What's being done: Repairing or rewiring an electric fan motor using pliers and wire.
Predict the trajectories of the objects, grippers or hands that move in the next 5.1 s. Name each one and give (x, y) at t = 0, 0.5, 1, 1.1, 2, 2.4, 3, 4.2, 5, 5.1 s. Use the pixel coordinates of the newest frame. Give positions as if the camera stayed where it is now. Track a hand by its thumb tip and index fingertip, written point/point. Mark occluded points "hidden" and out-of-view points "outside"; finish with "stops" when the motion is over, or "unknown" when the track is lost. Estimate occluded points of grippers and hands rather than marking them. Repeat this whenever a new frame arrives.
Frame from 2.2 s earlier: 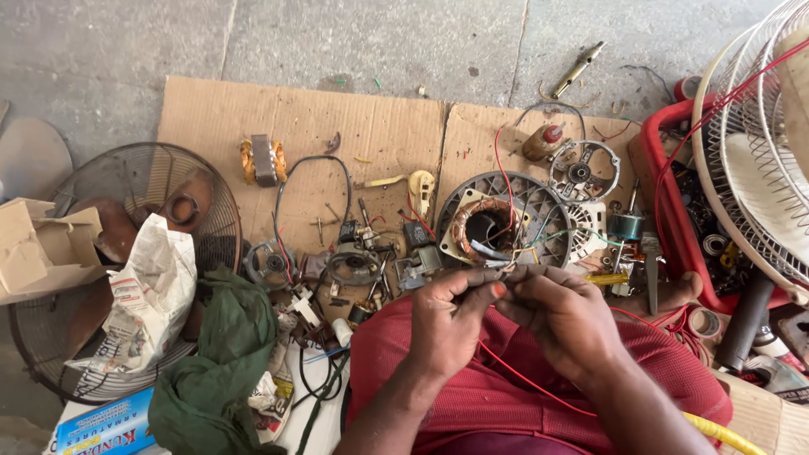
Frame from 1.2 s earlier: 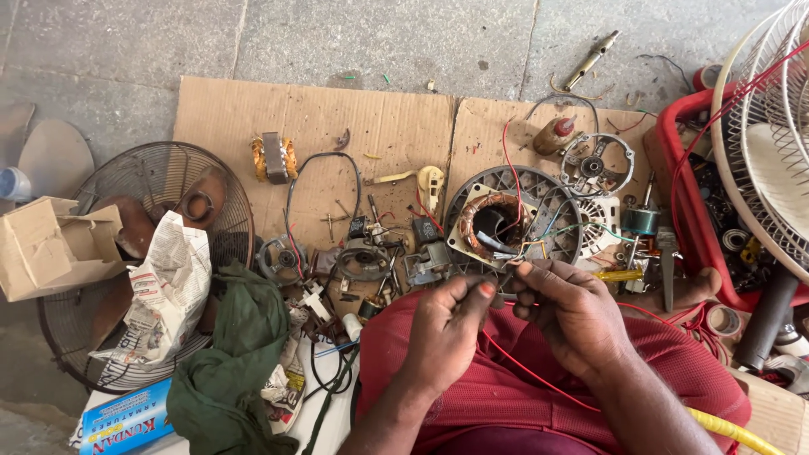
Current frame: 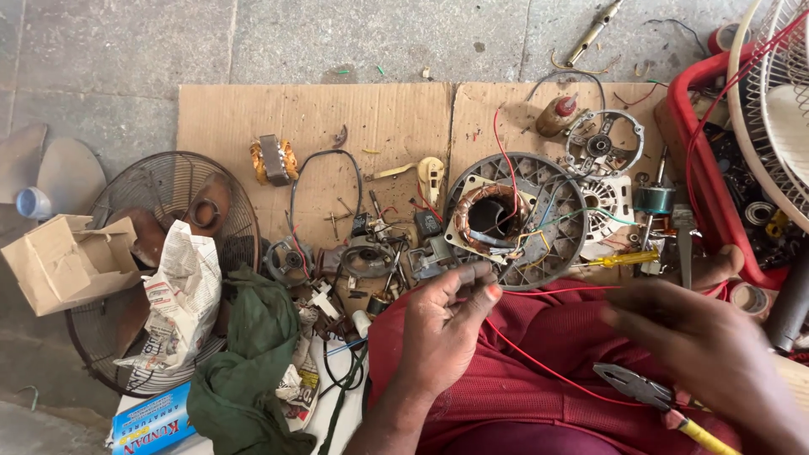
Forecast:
yellow-handled pliers: (673, 412) (720, 416) (754, 418) (704, 399) (544, 342) (546, 343) (554, 348) stops
long red wire: (541, 365) (541, 360) (550, 370) (547, 371) (515, 374) (511, 368) (516, 373) stops
left hand: (496, 290)/(495, 272) (494, 264)/(479, 233) (506, 269)/(501, 258) (504, 274)/(502, 260) (501, 277)/(505, 271) (503, 280)/(508, 268) (500, 282)/(505, 266) (494, 280)/(500, 271) (489, 279)/(500, 281) (491, 279)/(501, 282)

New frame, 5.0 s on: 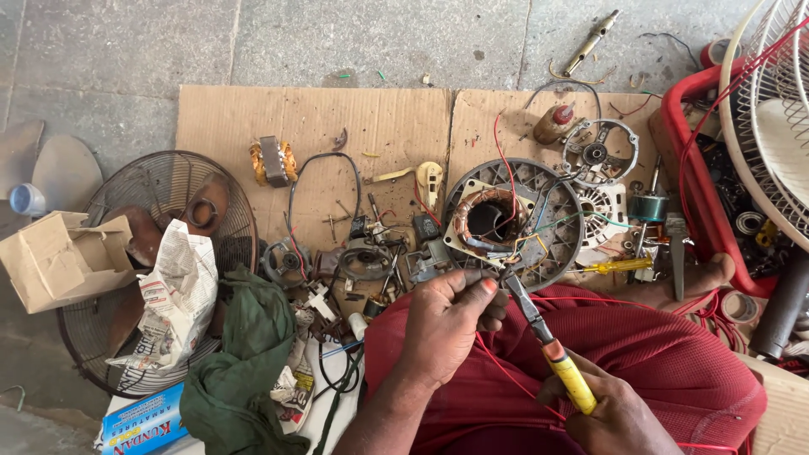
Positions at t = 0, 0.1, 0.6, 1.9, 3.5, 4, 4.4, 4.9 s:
yellow-handled pliers: (554, 350) (552, 349) (552, 352) (557, 349) (626, 320) (655, 357) (713, 429) (713, 429)
long red wire: (516, 382) (516, 381) (516, 383) (520, 386) (531, 398) (530, 389) (536, 389) (530, 386)
left hand: (489, 282)/(500, 283) (491, 282)/(501, 285) (496, 283)/(501, 292) (496, 282)/(502, 299) (481, 283)/(475, 303) (474, 282)/(486, 279) (503, 275)/(500, 267) (493, 275)/(504, 278)
right hand: (572, 426)/(550, 403) (572, 424)/(550, 401) (561, 407)/(554, 396) (568, 413)/(553, 398) (657, 379)/(625, 345) unknown

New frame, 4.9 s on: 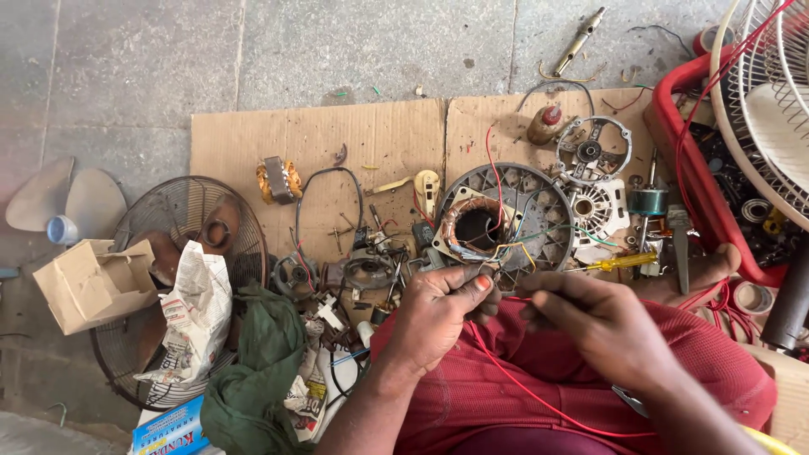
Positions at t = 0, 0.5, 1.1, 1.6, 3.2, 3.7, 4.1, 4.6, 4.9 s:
yellow-handled pliers: (756, 437) (756, 437) (756, 437) (756, 437) (756, 437) (677, 398) (627, 372) (577, 347) (562, 354)
left hand: (486, 279)/(498, 282) (484, 280)/(499, 283) (492, 291)/(503, 291) (494, 302)/(500, 283) (495, 285)/(505, 297) (490, 285)/(503, 285) (498, 289)/(503, 282) (506, 284)/(508, 280) (509, 287)/(511, 281)
right hand: (542, 301)/(524, 290) (623, 347)/(617, 329) (503, 313)/(508, 291) (518, 308)/(514, 291) (620, 379)/(611, 357) unknown

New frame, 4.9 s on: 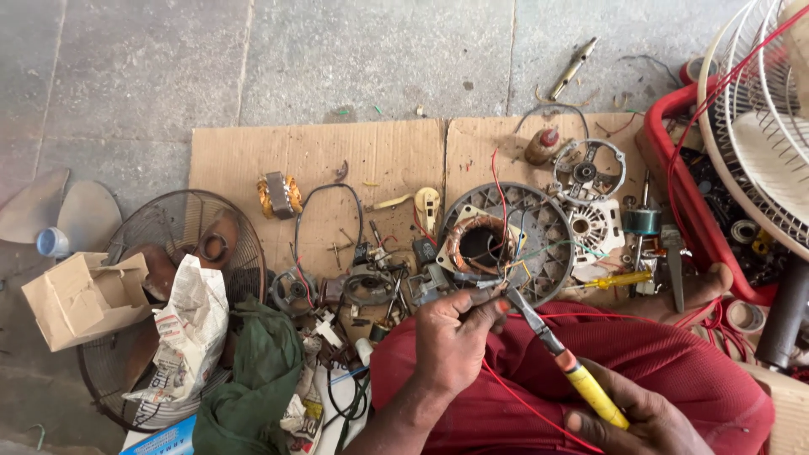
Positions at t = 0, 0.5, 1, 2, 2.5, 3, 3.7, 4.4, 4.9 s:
yellow-handled pliers: (566, 361) (555, 358) (559, 370) (562, 374) (610, 400) (573, 436) stops
left hand: (505, 304)/(507, 299) (507, 306)/(508, 298) (505, 305)/(505, 295) (501, 303)/(499, 295) (499, 302)/(497, 287) (500, 306)/(498, 299) (494, 315)/(495, 306) (495, 316)/(495, 312) (493, 317)/(494, 313)
right hand: (567, 416)/(562, 363) (576, 396)/(553, 368) (598, 440)/(577, 423) (619, 445)/(591, 374) (684, 434)/(662, 384) unknown

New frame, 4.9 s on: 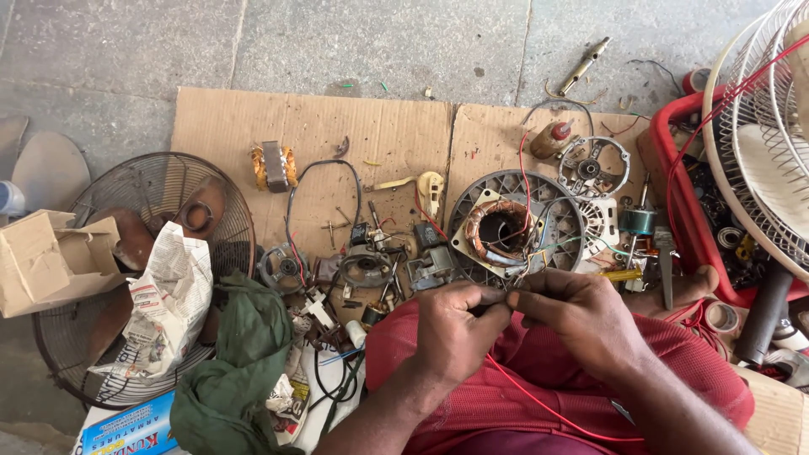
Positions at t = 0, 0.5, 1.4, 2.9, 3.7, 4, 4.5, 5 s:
long red wire: (538, 402) (534, 401) (531, 397) (536, 389) stops
left hand: (505, 302)/(507, 298) (503, 306)/(509, 309) (504, 303)/(508, 300) (514, 266)/(517, 276) (506, 289)/(509, 286) (506, 296)/(510, 298) (500, 290)/(507, 306) (497, 289)/(509, 300)
right hand: (517, 297)/(511, 299) (525, 303)/(522, 306) (522, 303)/(514, 302) (529, 294)/(521, 297) (547, 315)/(535, 307) (520, 291)/(509, 296) (516, 288)/(509, 291) (522, 283)/(515, 281)

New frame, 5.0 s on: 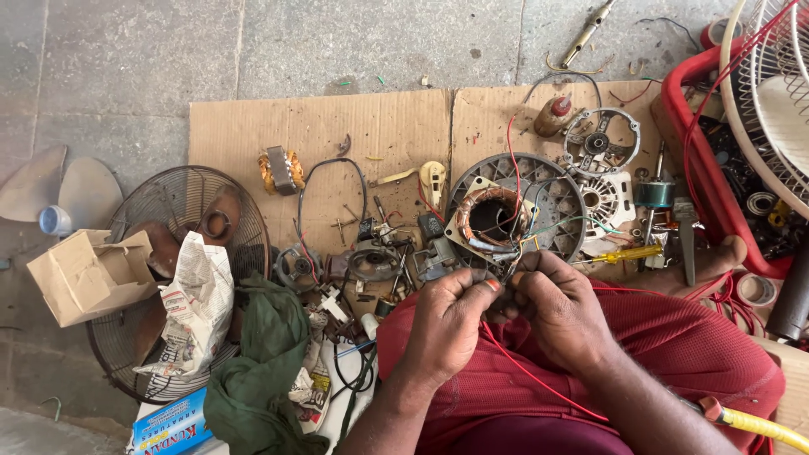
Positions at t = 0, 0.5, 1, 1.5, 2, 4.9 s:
copper-wound motor stator with square frame and lead wires: (490, 220) (490, 220) (490, 220) (490, 220) (490, 220) (474, 280)
long red wire: (536, 378) (535, 376) (533, 377) (533, 377) (535, 380) (636, 331)
left hand: (490, 283)/(504, 293) (480, 287)/(485, 283) (486, 291)/(489, 287) (483, 293)/(491, 284) (496, 289)/(485, 275) (488, 349)/(431, 200)
right hand: (522, 274)/(514, 273) (539, 287)/(529, 279) (523, 299)/(519, 294) (502, 279)/(491, 280) (516, 321)/(523, 320) unknown

